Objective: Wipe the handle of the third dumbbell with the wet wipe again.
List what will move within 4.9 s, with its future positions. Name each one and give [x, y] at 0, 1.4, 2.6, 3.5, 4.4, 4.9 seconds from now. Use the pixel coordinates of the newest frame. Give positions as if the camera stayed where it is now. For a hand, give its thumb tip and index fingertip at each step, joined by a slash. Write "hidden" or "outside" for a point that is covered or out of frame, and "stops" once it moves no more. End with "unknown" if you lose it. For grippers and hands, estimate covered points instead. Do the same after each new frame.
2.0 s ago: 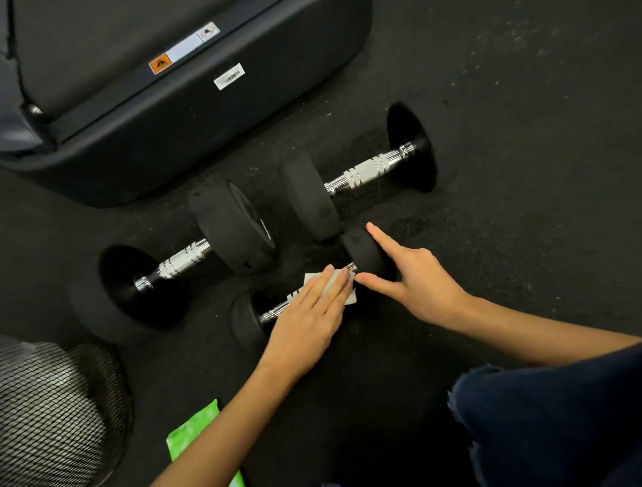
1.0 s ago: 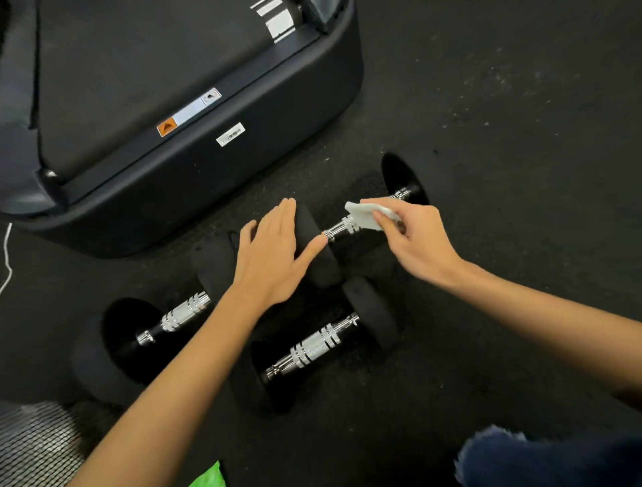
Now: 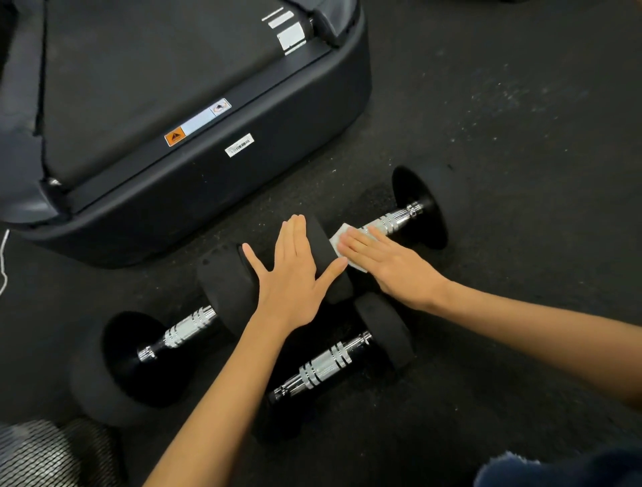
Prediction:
white wet wipe: [351, 246] [345, 241] [356, 248] [340, 239] [347, 247] [392, 252]
left hand: [343, 255]/[300, 212] [344, 257]/[302, 215] [342, 256]/[300, 215] [343, 256]/[301, 216] [345, 257]/[302, 215] [405, 256]/[370, 175]
right hand: [389, 266]/[344, 241] [357, 242]/[340, 242] [388, 261]/[346, 250] [355, 234]/[337, 239] [370, 254]/[341, 249] [389, 240]/[382, 242]

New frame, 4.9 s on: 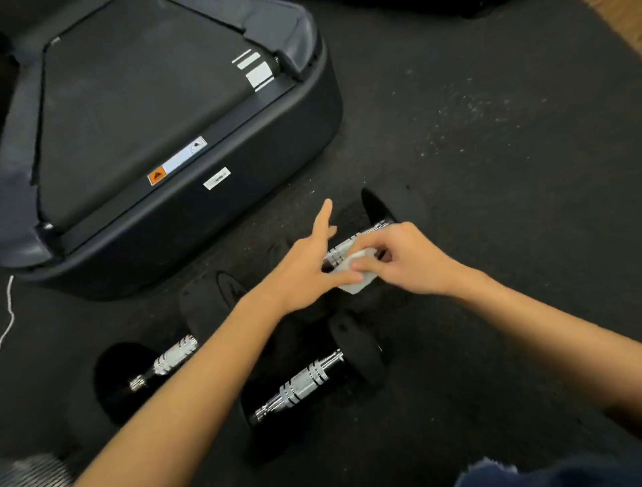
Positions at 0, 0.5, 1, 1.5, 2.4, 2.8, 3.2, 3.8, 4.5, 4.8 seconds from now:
white wet wipe: [354, 272] [356, 223] [376, 231] [377, 226] [373, 222] [377, 225] [358, 247] [368, 239] stops
left hand: [365, 276]/[330, 201] [342, 227]/[345, 224] [372, 251]/[366, 230] [371, 241]/[366, 217] [366, 227]/[364, 228] [374, 230]/[374, 225] [357, 259]/[371, 224] [371, 262]/[379, 225] [372, 266]/[377, 232] [374, 264]/[374, 225]
right hand: [350, 262]/[344, 264] [377, 234]/[395, 174] [383, 236]/[397, 171] [395, 235]/[395, 173] [388, 226]/[394, 171] stops

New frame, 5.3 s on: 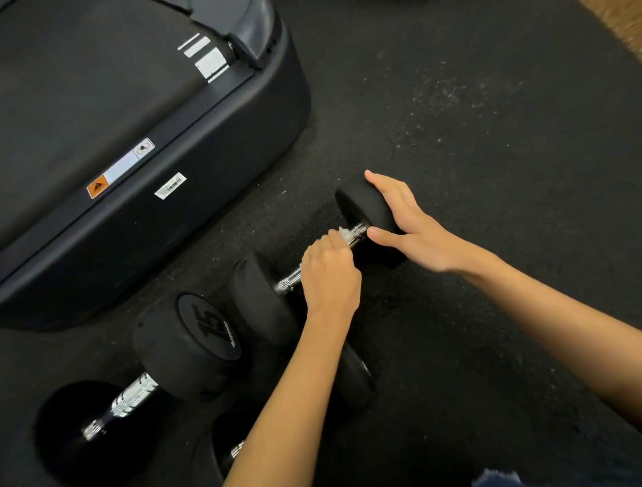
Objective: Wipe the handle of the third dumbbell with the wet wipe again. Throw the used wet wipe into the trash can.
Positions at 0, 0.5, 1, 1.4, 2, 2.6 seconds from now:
white wet wipe: [342, 235] [343, 243] [351, 260] [338, 276] [213, 335] outside
left hand: [336, 260]/[334, 237] [351, 263]/[349, 223] [342, 274]/[361, 238] [322, 266]/[328, 287] [193, 296]/[218, 299] outside
right hand: [367, 231]/[366, 173] [367, 230]/[365, 174] [366, 231]/[366, 171] [363, 212]/[348, 181] [216, 316]/[218, 272] outside

